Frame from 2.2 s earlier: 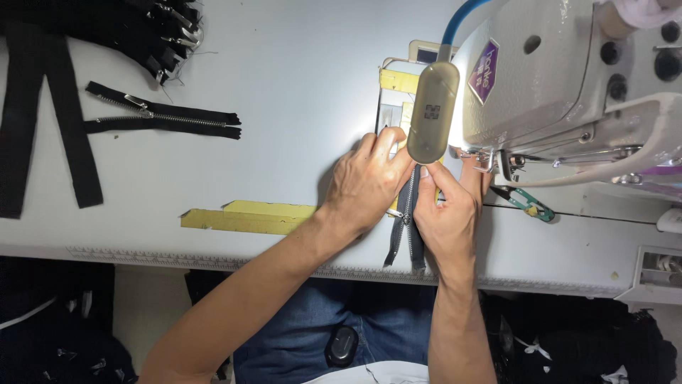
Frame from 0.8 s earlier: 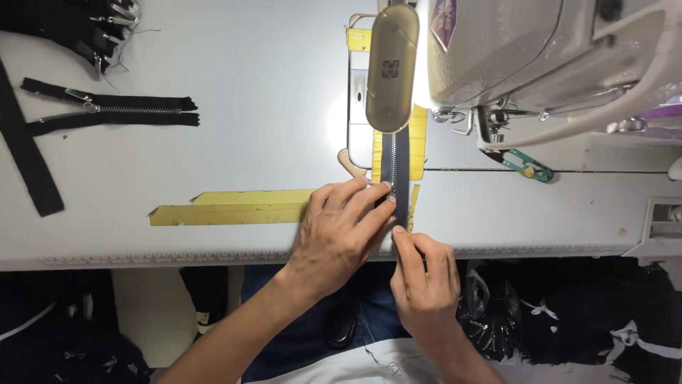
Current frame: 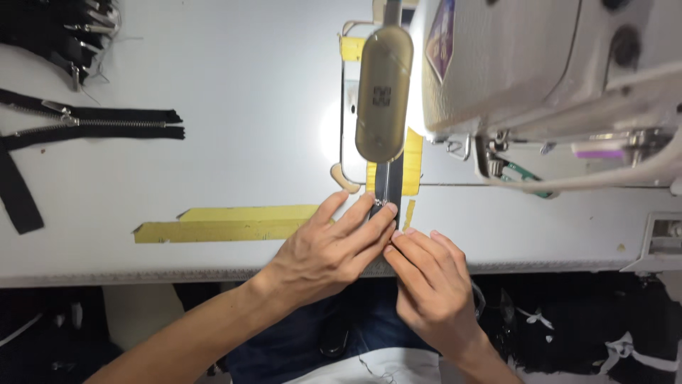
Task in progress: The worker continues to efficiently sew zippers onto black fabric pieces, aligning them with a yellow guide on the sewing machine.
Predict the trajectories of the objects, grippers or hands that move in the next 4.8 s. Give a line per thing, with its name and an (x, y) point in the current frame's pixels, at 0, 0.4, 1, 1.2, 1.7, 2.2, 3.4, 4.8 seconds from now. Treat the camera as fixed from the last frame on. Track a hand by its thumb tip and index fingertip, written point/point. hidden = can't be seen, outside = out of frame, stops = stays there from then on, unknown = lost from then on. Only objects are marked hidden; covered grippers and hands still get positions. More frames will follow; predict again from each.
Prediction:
black metal-toothed zipper: (388, 192) (385, 186) (386, 185) (387, 183) (389, 184) (388, 184) (388, 185) (391, 123)
left hand: (383, 244)/(392, 232) (387, 245)/(387, 227) (372, 170)/(383, 164) (370, 172)/(382, 166) (374, 165)/(380, 163) (373, 169)/(377, 164) (378, 168)/(385, 158) (374, 148)/(387, 136)
right hand: (410, 273)/(390, 257) (409, 203)/(410, 189) (405, 202)/(409, 190) (409, 197)/(413, 186) (404, 193)/(402, 186) (407, 179)/(404, 176) (407, 186)/(399, 179) (421, 173)/(418, 164)

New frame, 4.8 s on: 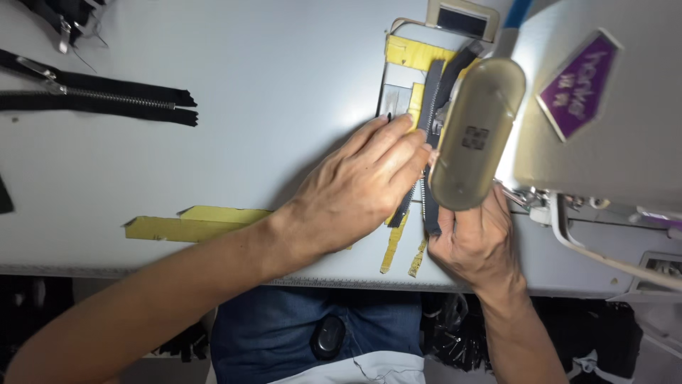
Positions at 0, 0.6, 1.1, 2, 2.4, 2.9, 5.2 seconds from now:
black metal-toothed zipper: (429, 139) (434, 221) (431, 217) (423, 210) (425, 213) (421, 205) (429, 148)
left hand: (411, 165)/(426, 154) (401, 170)/(418, 164) (411, 181)/(424, 162) (410, 193)/(428, 184) (396, 185)/(408, 166) (395, 176)/(403, 176) (435, 74)/(401, 80)
right hand: (452, 196)/(449, 185) (463, 209)/(454, 196) (456, 210)/(459, 192) (417, 235)/(418, 221) (418, 235)/(425, 219) (424, 230)/(421, 225) (428, 231)/(414, 223)

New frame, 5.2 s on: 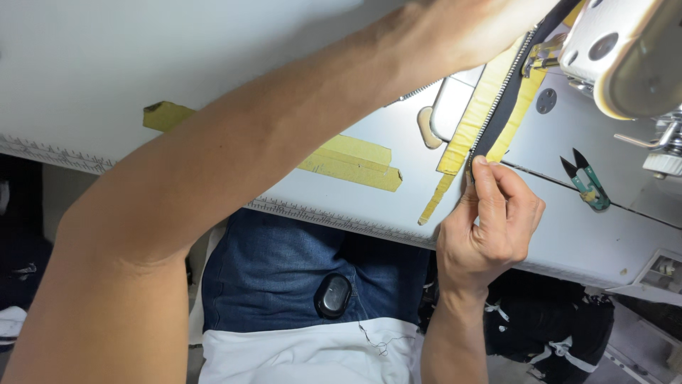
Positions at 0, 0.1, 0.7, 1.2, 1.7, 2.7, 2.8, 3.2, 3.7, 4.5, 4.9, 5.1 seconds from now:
black metal-toothed zipper: (511, 83) (508, 83) (505, 119) (507, 126) (514, 131) outside outside (498, 14) outside outside (506, 16) (504, 13)
left hand: outside (480, 10)/(512, 30) (504, 45)/(504, 51) (454, 101)/(448, 106) (495, 106)/(538, 96) (473, 93)/(494, 85) (481, 101)/(508, 90) (467, 150)/(507, 122) (457, 167)/(488, 132) (506, 137)/(500, 134) (511, 135)/(519, 131) (507, 137)/(517, 134)
right hand: (485, 180)/(479, 166) (488, 177)/(475, 162) (496, 178)/(490, 157) (490, 163)/(510, 134) (496, 169)/(507, 144) (496, 145)/(512, 116) (508, 143)/(515, 108) (497, 174)/(511, 142) (523, 172)/(512, 147) (515, 154)/(517, 150) (531, 134)/(542, 115) (521, 127)/(518, 119)

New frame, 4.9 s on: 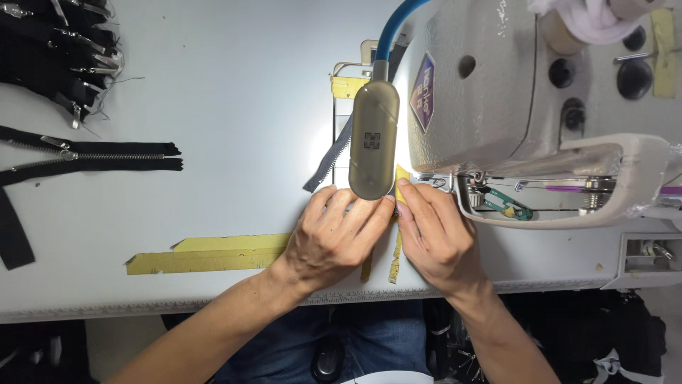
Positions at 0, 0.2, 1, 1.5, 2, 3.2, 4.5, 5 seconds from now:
black metal-toothed zipper: (345, 137) (346, 134) (359, 109) (360, 112) (374, 106) (369, 93) (365, 58) (370, 41)
left hand: (384, 210)/(391, 204) (382, 212)/(392, 205) (365, 195)/(370, 193) (368, 194)/(368, 197) (366, 191)/(370, 184) (364, 200)/(376, 188) (362, 181)/(370, 163) (370, 117)/(378, 78)
right hand: (404, 202)/(401, 188) (399, 197)/(390, 193) (389, 212)/(384, 200) (390, 219)/(385, 213) (404, 220)/(400, 220) (378, 220)/(387, 198) (380, 202)/(390, 172) (444, 233)/(467, 213)

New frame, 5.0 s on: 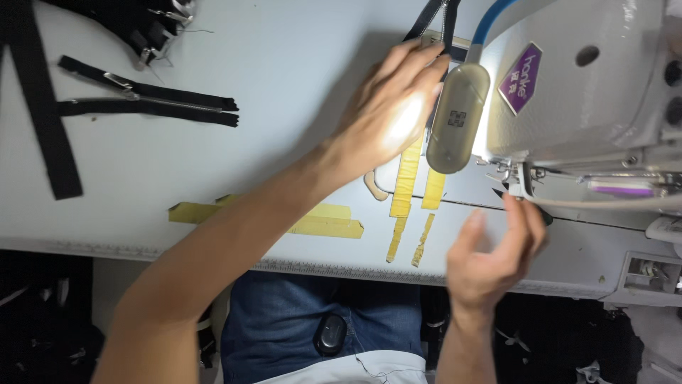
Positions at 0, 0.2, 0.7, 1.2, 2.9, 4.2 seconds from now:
black metal-toothed zipper: (442, 27) (420, 3) (268, 44) (316, 181) (400, 261) (407, 215)
black fabric strip: (45, 112) (45, 112) (45, 112) (45, 112) hidden (10, 77)
green thread snips: (527, 207) (521, 200) (515, 191) (552, 222) (550, 211) (550, 211)
left hand: (425, 101)/(442, 64) (419, 35)/(415, 5) (291, 104)/(298, 80) (344, 175)/(336, 157) unknown
right hand: (483, 218)/(508, 202) (515, 215)/(525, 195) (517, 211)/(525, 191) (536, 240)/(559, 230) (417, 203)/(412, 183) (390, 287)/(372, 286)

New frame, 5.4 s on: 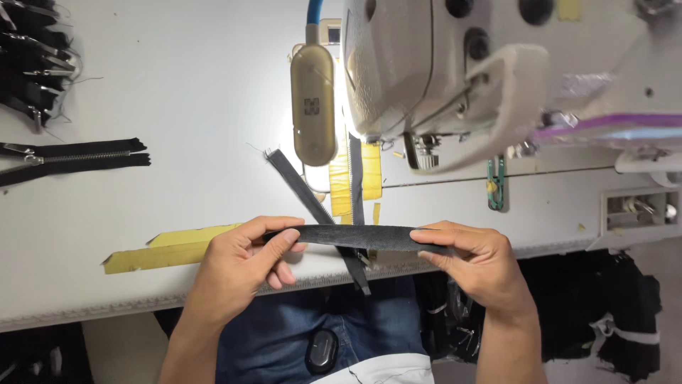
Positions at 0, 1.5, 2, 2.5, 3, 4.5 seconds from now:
black fabric strip: (354, 237) (351, 229) (352, 263) (370, 328) (360, 303) (345, 256)
left hand: (293, 244)/(306, 231) (292, 244)/(303, 236) (317, 319)/(284, 225) (371, 364)/(362, 320) (356, 330)/(362, 306) (340, 274)/(350, 268)
right hand: (422, 264)/(416, 242) (302, 267)/(299, 216) (348, 273)/(343, 262) (376, 337)/(383, 330) (378, 306)/(373, 299) (357, 271)/(351, 254)

